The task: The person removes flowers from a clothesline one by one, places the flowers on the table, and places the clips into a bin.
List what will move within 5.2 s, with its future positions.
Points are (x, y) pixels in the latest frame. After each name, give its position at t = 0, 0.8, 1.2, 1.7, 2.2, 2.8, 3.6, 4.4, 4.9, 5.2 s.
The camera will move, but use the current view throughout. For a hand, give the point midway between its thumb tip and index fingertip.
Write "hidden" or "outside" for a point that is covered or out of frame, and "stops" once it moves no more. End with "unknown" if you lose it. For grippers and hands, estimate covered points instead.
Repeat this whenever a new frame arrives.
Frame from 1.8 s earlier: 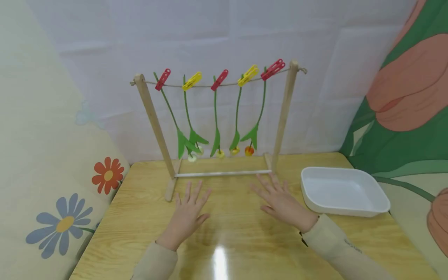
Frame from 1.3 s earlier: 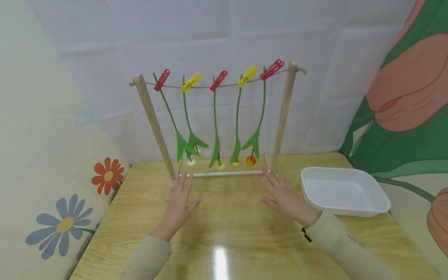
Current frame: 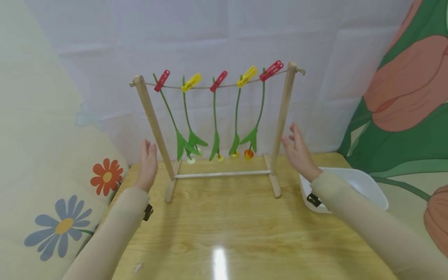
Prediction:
left hand: (147, 139) (142, 127) (147, 118) (154, 120) (155, 120) (156, 120) (157, 122) stops
right hand: (292, 129) (293, 107) (290, 100) (285, 104) (285, 106) stops

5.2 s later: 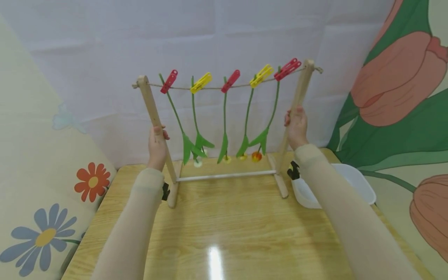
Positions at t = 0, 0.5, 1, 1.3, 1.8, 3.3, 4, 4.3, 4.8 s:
left hand: (161, 125) (162, 125) (162, 125) (162, 125) (162, 124) (149, 134) (159, 139) (160, 127) (172, 116)
right hand: (298, 107) (298, 107) (299, 107) (299, 107) (299, 108) (305, 112) (299, 113) (278, 101) (223, 92)

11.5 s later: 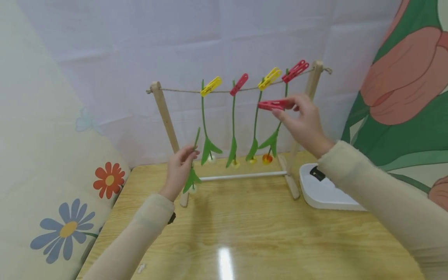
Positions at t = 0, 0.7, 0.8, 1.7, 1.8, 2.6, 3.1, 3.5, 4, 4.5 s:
red clothespin: (273, 105) (287, 114) (289, 116) (303, 127) (303, 127) (312, 139) (316, 144) (319, 147) (321, 151) (324, 154)
white tulip with green stem: (193, 165) (197, 172) (199, 172) (207, 168) (208, 169) (215, 176) (216, 181) (218, 182) (219, 184) (220, 185)
left hand: (197, 151) (204, 158) (205, 159) (218, 164) (219, 165) (229, 173) (231, 176) (233, 178) (234, 181) (234, 182)
right hand: (281, 108) (294, 115) (295, 116) (308, 130) (310, 131) (319, 142) (324, 146) (327, 151) (330, 153) (333, 157)

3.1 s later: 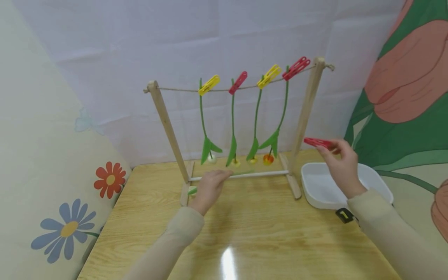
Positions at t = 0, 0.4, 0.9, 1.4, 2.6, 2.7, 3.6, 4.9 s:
red clothespin: (318, 143) (321, 146) (323, 150) (326, 154) (329, 163) (327, 166) (321, 175) (316, 184)
white tulip with green stem: (216, 181) (218, 182) (218, 182) (220, 183) (222, 188) (222, 189) (222, 192) (221, 196)
left hand: (231, 176) (233, 178) (234, 181) (234, 182) (241, 189) (241, 189) (243, 194) (247, 202)
right hand: (326, 146) (329, 150) (332, 153) (336, 157) (338, 167) (337, 168) (327, 176) (319, 188)

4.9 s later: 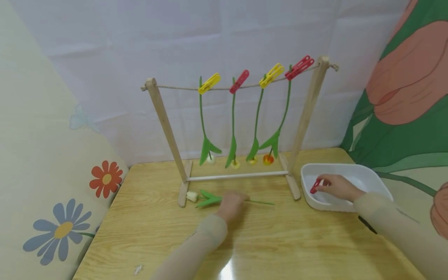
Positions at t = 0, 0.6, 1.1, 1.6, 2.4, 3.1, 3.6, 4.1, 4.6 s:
red clothespin: (316, 186) (313, 189) (317, 193) (319, 196) stops
white tulip with green stem: (221, 199) (220, 201) (219, 202) (219, 204) (214, 207) stops
left hand: (247, 202) (247, 204) (247, 205) (247, 206) (237, 204) (227, 196) (221, 191) (216, 184) (213, 175)
right hand: (319, 189) (316, 194) (323, 198) (327, 200) (327, 192) (328, 185) (326, 183) (323, 180) (320, 176)

